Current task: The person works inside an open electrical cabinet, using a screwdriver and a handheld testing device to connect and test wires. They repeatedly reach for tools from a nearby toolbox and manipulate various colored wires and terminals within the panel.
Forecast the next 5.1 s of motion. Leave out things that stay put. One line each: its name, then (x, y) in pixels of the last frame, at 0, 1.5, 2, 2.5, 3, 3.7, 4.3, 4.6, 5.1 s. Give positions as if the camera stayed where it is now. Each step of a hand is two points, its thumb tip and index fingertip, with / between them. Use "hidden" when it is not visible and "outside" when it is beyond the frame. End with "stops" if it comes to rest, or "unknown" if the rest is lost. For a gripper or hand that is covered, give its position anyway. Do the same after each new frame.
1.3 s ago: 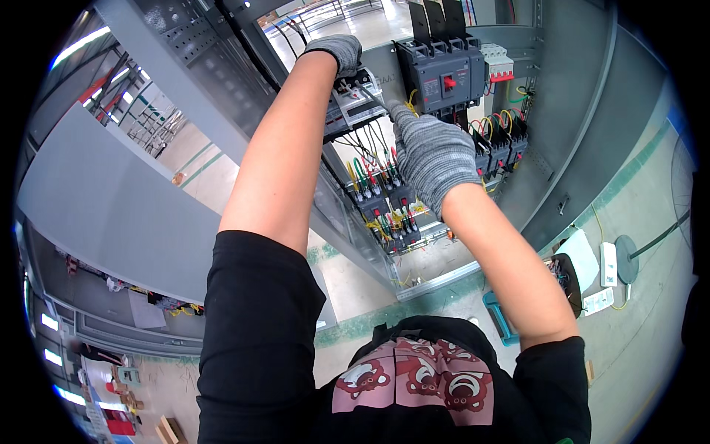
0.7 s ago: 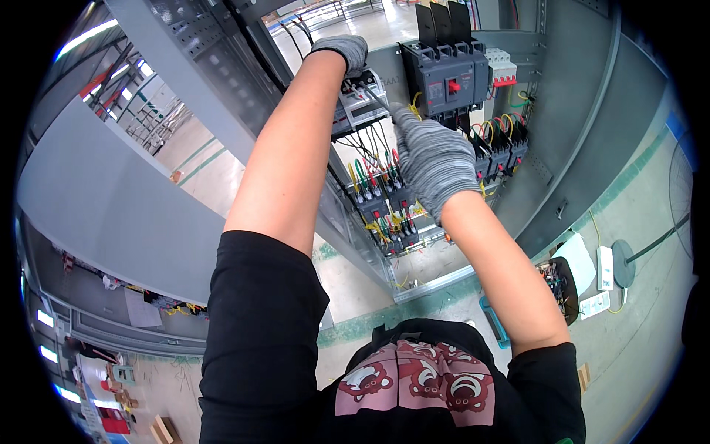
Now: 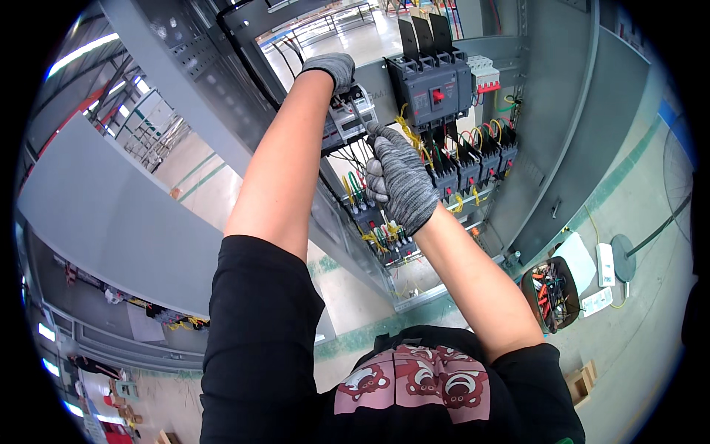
black-handled screwdriver: (367, 128) (371, 140) (383, 121) (379, 120) (378, 121) (367, 122) (370, 121) (365, 125) (365, 126)
left hand: (340, 87)/(343, 76) (341, 124)/(354, 126) (385, 125)/(397, 120) (356, 133)/(380, 120) (351, 132)/(370, 112) stops
right hand: (378, 139)/(368, 129) (379, 136)/(372, 146) (404, 148)/(401, 116) (410, 160)/(390, 122) (403, 156)/(385, 121) (380, 150)/(380, 125) (390, 158)/(382, 125) (375, 153)/(377, 125) (371, 147)/(374, 126)

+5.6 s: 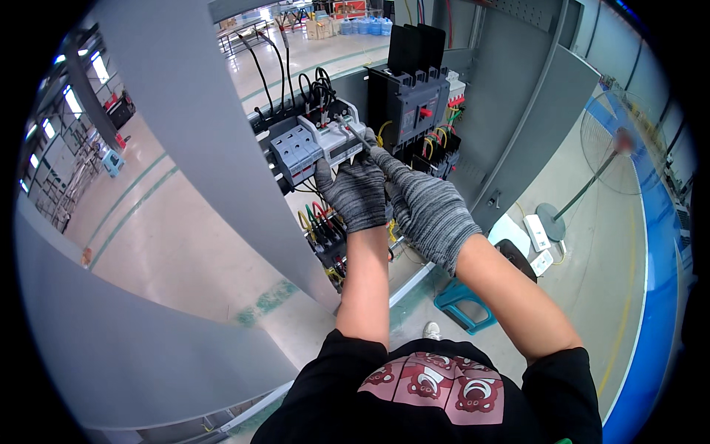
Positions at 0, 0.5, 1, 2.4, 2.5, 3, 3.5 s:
black-handled screwdriver: (366, 145) (360, 146) (360, 160) (360, 195) (359, 189) (364, 190) (371, 185)
left hand: (321, 159)/(339, 132) (317, 161)/(330, 137) (316, 182)/(337, 164) (312, 113)/(308, 97) (314, 111)/(309, 97) (318, 105)/(314, 99) (336, 96)/(324, 60)
right hand: (395, 187)/(379, 152) (392, 210)/(376, 163) (386, 208)/(369, 169) (386, 212)/(362, 215) (387, 208)/(362, 213) (389, 208)/(367, 212) (391, 194)/(367, 182)

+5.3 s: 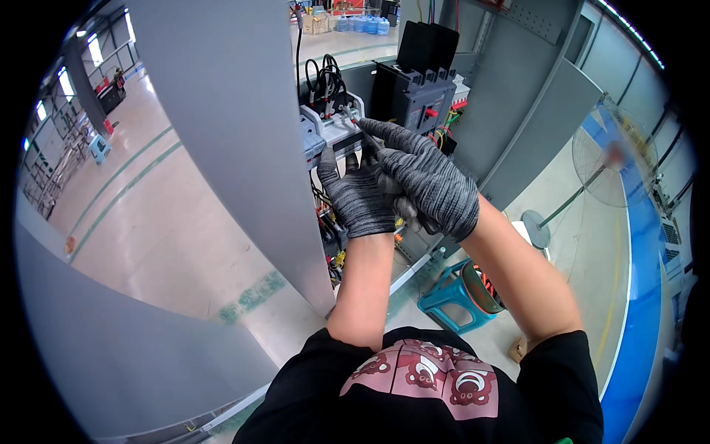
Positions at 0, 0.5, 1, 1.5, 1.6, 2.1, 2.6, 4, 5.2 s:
black-handled screwdriver: (372, 140) (395, 158) (394, 158) (387, 155) (387, 153) (379, 146) (379, 146) (378, 139) (376, 138)
left hand: (326, 150)/(348, 134) (352, 160)/(384, 148) (380, 148)/(389, 140) (368, 144)/(380, 134) (368, 144)/(381, 133) (366, 145)/(382, 136) (369, 147)/(384, 136) (321, 144)/(342, 116) (321, 144)/(338, 115)
right hand: (376, 160)/(359, 132) (404, 174)/(399, 179) (429, 207)/(417, 166) (420, 202)/(407, 162) (421, 203)/(406, 164) (417, 209)/(406, 165) (419, 210)/(405, 167) (418, 187)/(390, 148) (410, 189)/(381, 145)

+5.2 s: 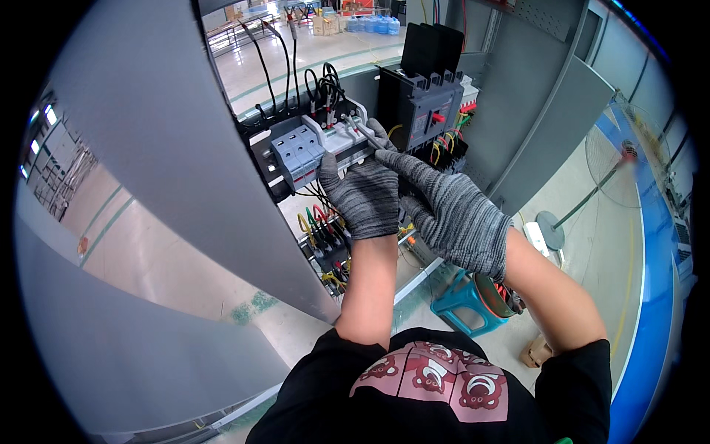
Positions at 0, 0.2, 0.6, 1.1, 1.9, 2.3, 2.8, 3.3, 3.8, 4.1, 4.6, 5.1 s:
black-handled screwdriver: (379, 148) (377, 150) (401, 160) (438, 241) (424, 331) (410, 292) (329, 198) (330, 188) (364, 191) (369, 190) (369, 190) (349, 185)
green-handled screwdriver: hidden hidden hidden hidden (518, 251) (471, 191) (363, 138) (364, 133) (366, 129) (363, 129) (360, 126) (354, 126)
left hand: (325, 154)/(343, 122) (325, 154)/(339, 123) (332, 158)/(348, 126) (446, 244)/(459, 228) (445, 308)/(436, 297) (402, 260)/(394, 246) (321, 161)/(338, 163) (325, 148)/(341, 154) (334, 144)/(347, 146) (336, 141)/(342, 145) (336, 142)/(339, 139) (333, 140)/(337, 149)
right hand: (415, 199)/(385, 154) (406, 198)/(385, 150) (424, 214)/(414, 164) (469, 284)/(461, 250) (526, 264)/(520, 242) (476, 198)/(462, 162) (394, 173)/(369, 136) (395, 162)/(370, 130) (401, 165)/(371, 129) (387, 172)/(369, 126) (371, 146)/(359, 123) (371, 155)/(356, 120)

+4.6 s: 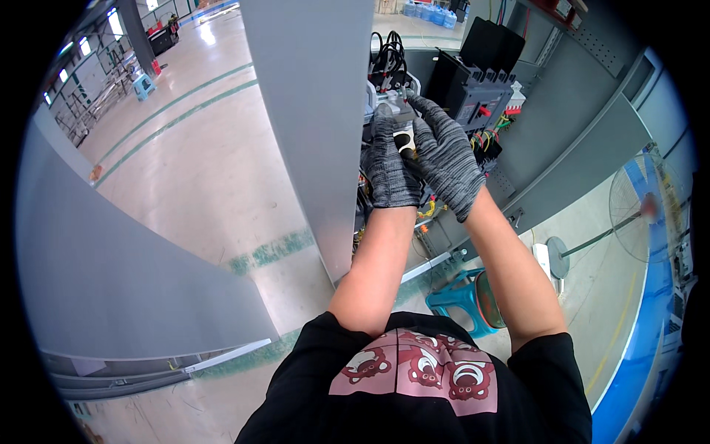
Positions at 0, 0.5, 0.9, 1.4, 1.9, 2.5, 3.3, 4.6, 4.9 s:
black-handled screwdriver: (404, 162) (385, 154) (365, 142) (353, 149) (358, 153) (360, 155) (356, 157) (348, 80) (355, 86)
green-handled screwdriver: (409, 99) (403, 98) (410, 101) (444, 72) (399, 73) (403, 74) (394, 70) stops
left hand: (383, 108)/(384, 107) (380, 106)/(379, 117) (379, 105)/(376, 112) (365, 111)/(370, 117) (364, 120)/(370, 124) (362, 126)/(373, 131) (360, 126)/(367, 127) (343, 86)/(331, 74) (351, 89)/(343, 77)
right hand: (416, 120)/(408, 96) (414, 129)/(406, 92) (413, 115)/(404, 102) (427, 77)/(424, 68) (387, 74)/(383, 71) (389, 77)/(382, 71) (381, 78)/(381, 67) (381, 72)/(378, 70) (383, 77)/(380, 75)

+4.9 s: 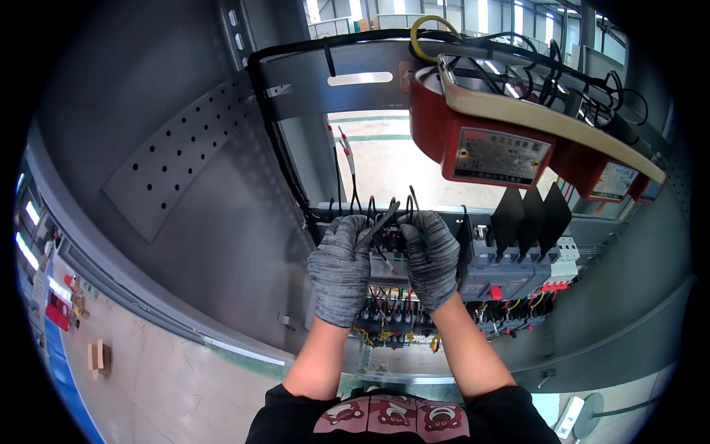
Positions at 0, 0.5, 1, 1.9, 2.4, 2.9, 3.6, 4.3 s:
green-handled screwdriver: (420, 222) (404, 228) (425, 236) (424, 231) (432, 323) hidden hidden (387, 413)
left hand: (364, 234)/(362, 221) (364, 236)/(363, 224) (368, 236)/(366, 222) (371, 234)/(367, 221) (361, 235)/(359, 221) (347, 244)/(346, 228) (375, 392)/(369, 374) (370, 425)/(375, 412)
right hand: (406, 226)/(404, 223) (402, 235)/(399, 227) (404, 233)/(403, 228) (406, 232)/(406, 225) (413, 324)/(418, 299) (403, 370)/(398, 351) (365, 391)/(359, 368) (366, 421)/(359, 396)

